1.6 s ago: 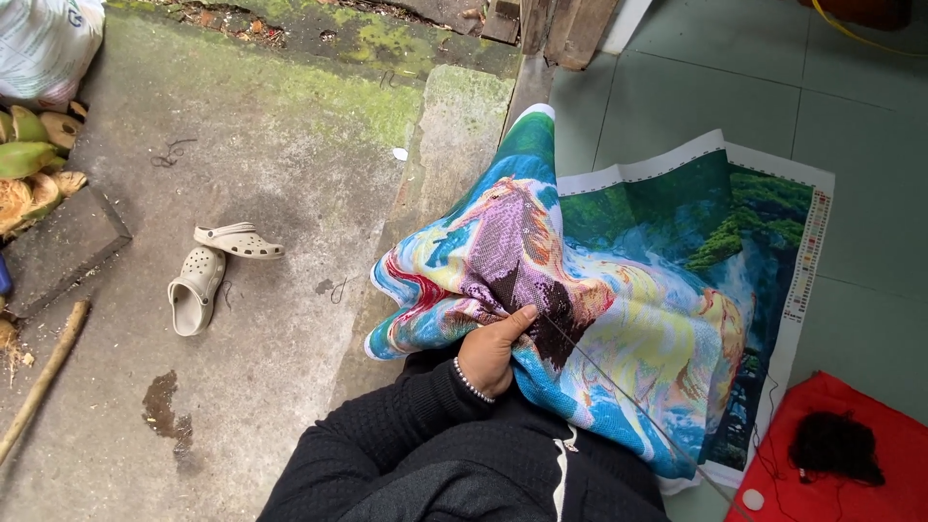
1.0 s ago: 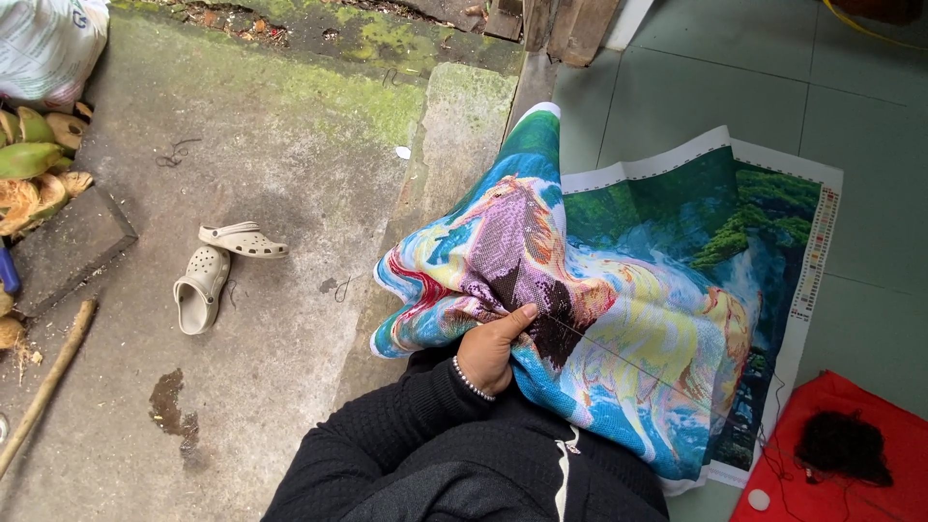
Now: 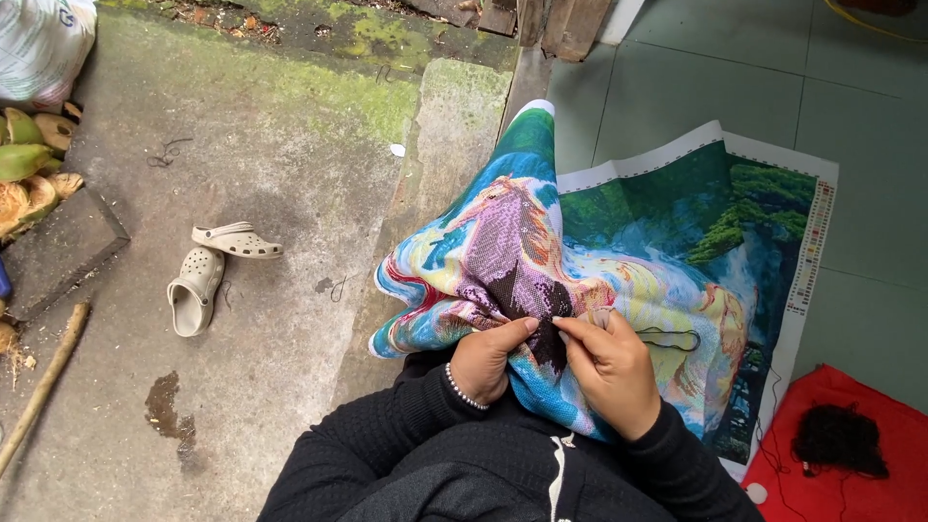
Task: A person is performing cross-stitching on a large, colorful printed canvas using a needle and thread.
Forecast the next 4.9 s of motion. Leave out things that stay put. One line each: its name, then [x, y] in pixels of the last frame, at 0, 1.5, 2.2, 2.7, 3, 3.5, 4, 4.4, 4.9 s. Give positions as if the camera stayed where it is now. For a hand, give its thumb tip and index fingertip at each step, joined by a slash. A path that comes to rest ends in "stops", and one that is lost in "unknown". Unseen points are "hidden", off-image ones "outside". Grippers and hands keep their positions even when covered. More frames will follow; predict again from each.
needle with dark thread: [552, 320] [539, 333] stops
right hand: [568, 335]/[557, 318] [545, 334]/[548, 333] [539, 344]/[542, 338] [542, 340]/[543, 337] stops

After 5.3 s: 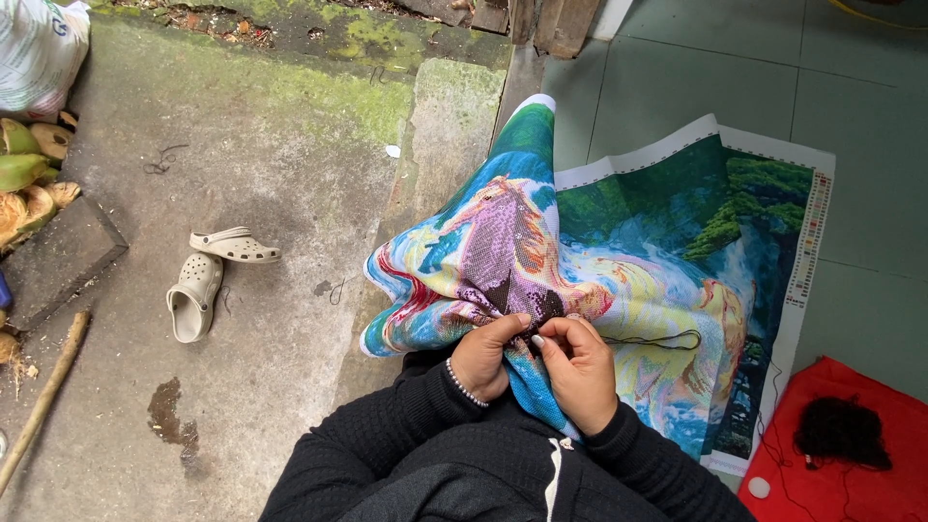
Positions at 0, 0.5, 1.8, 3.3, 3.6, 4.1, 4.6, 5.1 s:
needle with dark thread: [532, 334] [544, 322] [615, 295] [745, 339] [602, 316] [537, 308] stops
left hand: [529, 317]/[537, 313] [532, 320]/[535, 309] [529, 316]/[532, 302] [523, 316]/[519, 297] [521, 304]/[526, 293] [530, 307]/[522, 283] [530, 310]/[522, 288] [531, 308]/[527, 291]
right hand: [539, 338]/[541, 335] [543, 339]/[554, 321] [670, 247]/[663, 234] [816, 348]/[821, 344] [631, 316]/[623, 312] [551, 317]/[544, 312] stops

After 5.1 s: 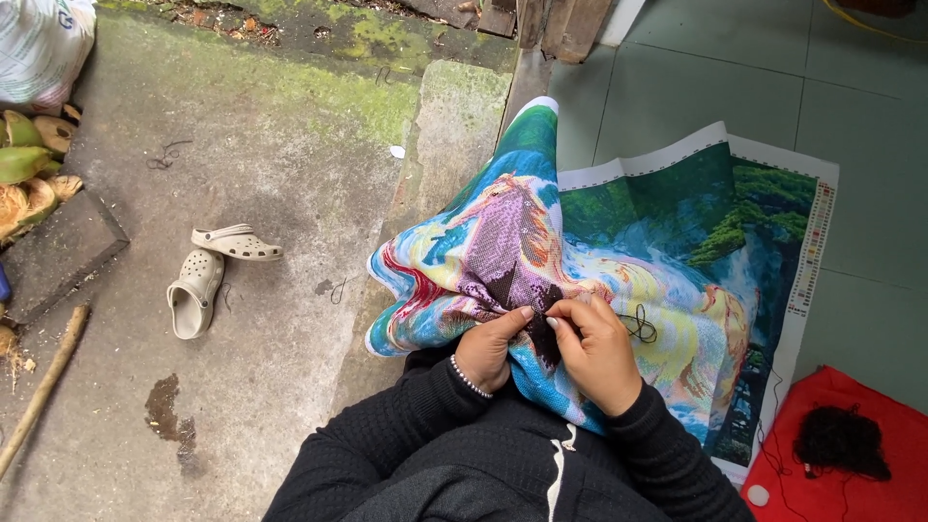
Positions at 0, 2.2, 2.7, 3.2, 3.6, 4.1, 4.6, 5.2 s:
needle with dark thread: [545, 315] hidden hidden [608, 302] [541, 309] stops

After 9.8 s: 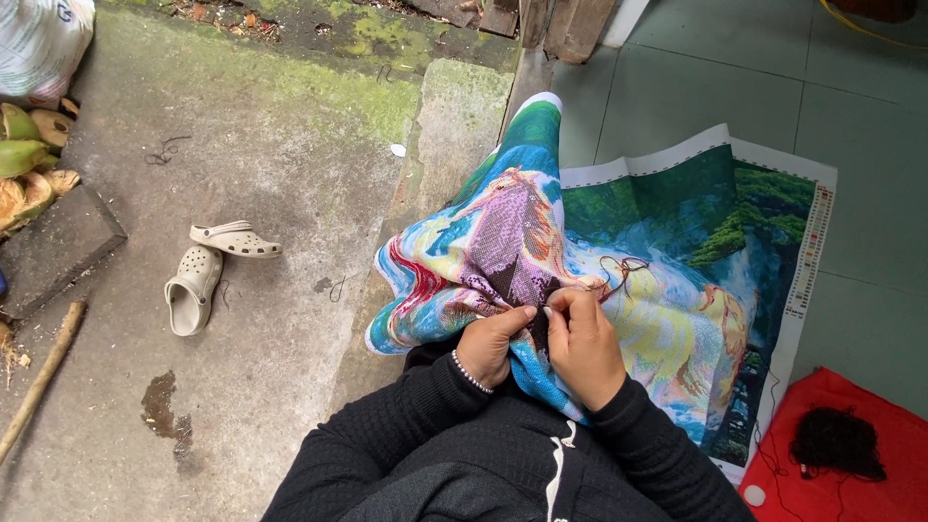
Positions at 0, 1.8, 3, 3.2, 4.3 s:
needle with dark thread: [544, 307] [686, 368] [544, 305] stops
right hand: [552, 309]/[555, 305] [908, 394]/[905, 369] [554, 313]/[547, 304] [554, 312]/[546, 304] [552, 304]/[547, 301]

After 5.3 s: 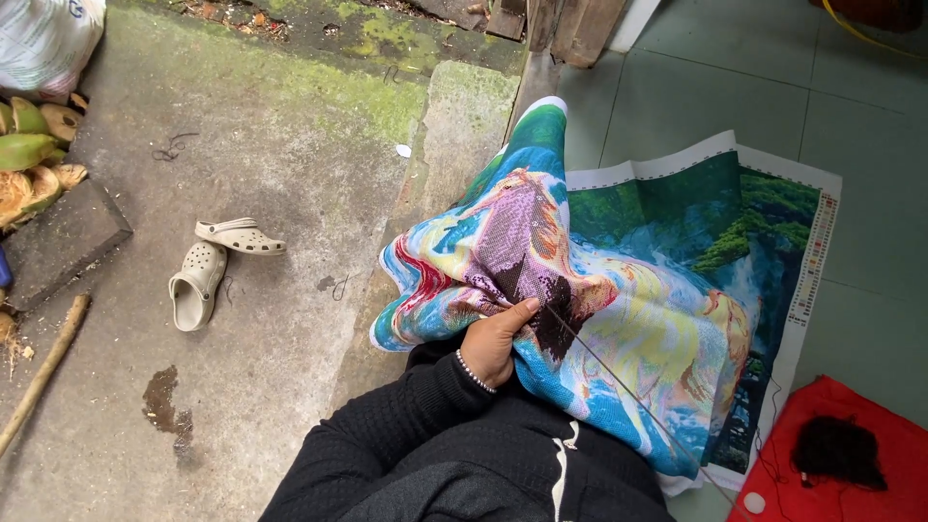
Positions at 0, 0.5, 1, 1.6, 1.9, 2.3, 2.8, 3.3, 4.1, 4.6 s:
needle with dark thread: hidden hidden [705, 397] [549, 313] stops

